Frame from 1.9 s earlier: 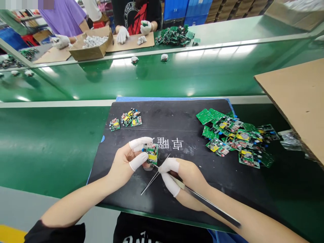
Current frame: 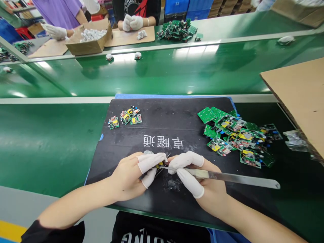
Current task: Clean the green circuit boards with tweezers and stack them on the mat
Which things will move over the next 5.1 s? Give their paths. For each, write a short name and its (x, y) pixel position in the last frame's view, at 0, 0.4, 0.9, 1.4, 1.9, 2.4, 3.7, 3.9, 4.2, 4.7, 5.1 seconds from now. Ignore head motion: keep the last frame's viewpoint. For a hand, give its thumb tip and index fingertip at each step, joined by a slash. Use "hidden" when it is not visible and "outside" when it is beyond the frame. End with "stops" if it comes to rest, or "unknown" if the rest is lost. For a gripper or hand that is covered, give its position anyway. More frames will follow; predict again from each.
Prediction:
small green circuit board with yellow transformer: (159, 165) (148, 151) (152, 156) (159, 162) (161, 166) hidden hidden (158, 162) (158, 163) (156, 161) (156, 158)
long flat metal tweezers: (221, 176) (199, 174) (232, 197) (229, 198) (231, 197) (231, 192) (221, 197) (218, 202) (217, 180) (215, 173) (223, 186)
left hand: (151, 166)/(169, 154) (145, 156)/(150, 138) (146, 158)/(154, 144) (150, 160)/(163, 157) (150, 163)/(165, 161) (150, 164)/(164, 162) (151, 162)/(166, 160) (149, 161)/(165, 156) (150, 162)/(164, 154) (149, 164)/(159, 150) (155, 168)/(158, 145)
right hand: (174, 167)/(174, 171) (165, 161)/(161, 166) (177, 165)/(174, 170) (174, 169)/(171, 173) (174, 168)/(171, 172) (175, 168)/(172, 173) (176, 171)/(170, 177) (176, 172)/(168, 178) (174, 169)/(169, 174) (175, 166)/(172, 170) (179, 168)/(173, 172)

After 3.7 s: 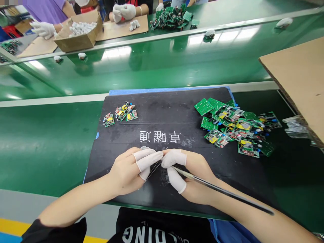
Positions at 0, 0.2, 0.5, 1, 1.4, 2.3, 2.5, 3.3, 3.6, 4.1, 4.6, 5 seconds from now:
small green circuit board with yellow transformer: hidden (154, 158) (153, 158) (152, 157) (152, 154) (152, 159) (152, 159) (153, 163) (154, 166) stops
long flat metal tweezers: (217, 189) (214, 194) (213, 172) (210, 166) (218, 178) (227, 184) (227, 184) (225, 179) (215, 169) (213, 167) (212, 168) (209, 163)
left hand: (146, 158)/(161, 155) (145, 156)/(161, 151) (146, 158)/(159, 149) (145, 160)/(155, 145) (151, 163)/(154, 140) (154, 168)/(155, 148) (154, 169)/(154, 149) (157, 176)/(152, 153) (157, 177)/(153, 154) stops
right hand: (171, 165)/(165, 172) (172, 167)/(164, 172) (170, 164)/(165, 169) (171, 160)/(167, 164) (174, 162)/(168, 167) (175, 169)/(173, 175) (173, 167)/(173, 175) (173, 170)/(173, 178) (172, 167)/(169, 176) (177, 168)/(173, 179) (173, 171)/(169, 177) (174, 167)/(171, 176)

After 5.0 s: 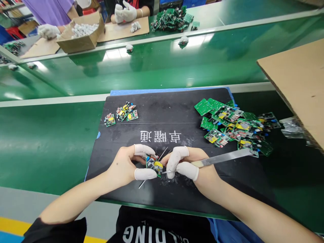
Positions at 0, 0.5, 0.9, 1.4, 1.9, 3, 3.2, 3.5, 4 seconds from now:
small green circuit board with yellow transformer: (154, 166) (153, 164) (139, 144) (142, 146) (146, 159) (148, 159) (149, 159) (138, 147) (141, 148)
long flat metal tweezers: (209, 161) (204, 162) (196, 168) (205, 168) (204, 197) (184, 202) (185, 203) (198, 192) (208, 178)
left hand: (157, 176)/(155, 155) (156, 171)/(154, 155) (139, 144)/(140, 137) (144, 157)/(143, 137) (150, 182)/(149, 144) (154, 175)/(148, 145) (155, 175)/(149, 145) (144, 156)/(135, 130) (146, 157)/(133, 129)
right hand: (174, 165)/(171, 174) (172, 164)/(170, 172) (163, 159)/(159, 163) (165, 154)/(162, 162) (171, 180)/(164, 185) (170, 186)/(159, 185) (169, 183)/(160, 185) (170, 171)/(165, 174) (167, 155)/(163, 159)

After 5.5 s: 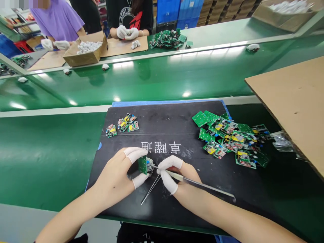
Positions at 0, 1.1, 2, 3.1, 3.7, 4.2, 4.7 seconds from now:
small green circuit board with yellow transformer: (145, 165) (143, 161) (154, 176) (158, 196) (158, 193) (158, 193) (158, 195)
long flat metal tweezers: (193, 182) (180, 174) (221, 211) (199, 178) (197, 175) (193, 175) (190, 176)
left hand: (142, 167)/(148, 152) (139, 166)/(144, 149) (153, 187)/(155, 164) (157, 215)/(163, 179) (156, 210)/(162, 177) (156, 207)/(165, 179) (156, 209)/(164, 181)
right hand: (163, 170)/(160, 174) (155, 166)/(153, 170) (176, 186)/(173, 190) (173, 189)/(171, 188) (174, 183)/(172, 182) (174, 185)/(171, 182) (175, 187)/(171, 185)

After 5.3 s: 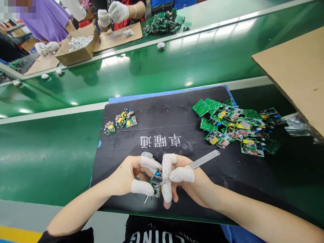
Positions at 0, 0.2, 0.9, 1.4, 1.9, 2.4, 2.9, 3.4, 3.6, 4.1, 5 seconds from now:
small green circuit board with yellow transformer: (156, 184) (155, 175) (146, 156) (145, 155) (146, 157) (146, 155) (146, 156) stops
long flat metal tweezers: (188, 168) (191, 167) (190, 181) (193, 175) (192, 181) (188, 177) (189, 174) (190, 176) (188, 175) (187, 177) (185, 188)
left hand: (156, 197)/(161, 172) (154, 186)/(158, 163) (145, 162)/(150, 143) (139, 160)/(145, 140) (142, 162)/(145, 142) (142, 162)/(146, 144) stops
right hand: (171, 178)/(168, 175) (168, 176)/(167, 174) (160, 167)/(156, 171) (162, 165)/(159, 166) (160, 167)/(154, 172) (156, 166)/(152, 170) (157, 165)/(153, 169) (158, 166)/(154, 171) (156, 165)/(152, 169) (158, 165)/(152, 170) (158, 167)/(148, 171)

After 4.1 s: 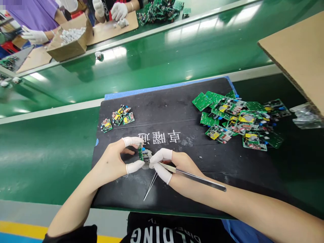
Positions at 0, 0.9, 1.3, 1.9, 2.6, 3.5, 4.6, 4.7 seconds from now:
small green circuit board with yellow transformer: (144, 154) (145, 155) (145, 155) (145, 153) (145, 154) (133, 151) (147, 160) (147, 162)
long flat metal tweezers: (186, 174) (185, 186) (185, 182) (186, 177) (192, 164) (186, 168) (193, 208) (197, 209)
left hand: (141, 160)/(143, 142) (140, 160)/(143, 142) (141, 161)/(143, 142) (140, 160)/(146, 141) (141, 160)/(143, 141) (134, 154)/(137, 137) (145, 166)/(146, 150) (143, 166)/(148, 150)
right hand: (156, 163)/(150, 168) (156, 164)/(146, 169) (155, 164)/(147, 168) (155, 163)/(146, 167) (158, 160)/(155, 162) (157, 161)/(152, 165) (161, 187)/(160, 189) (166, 184)/(161, 190)

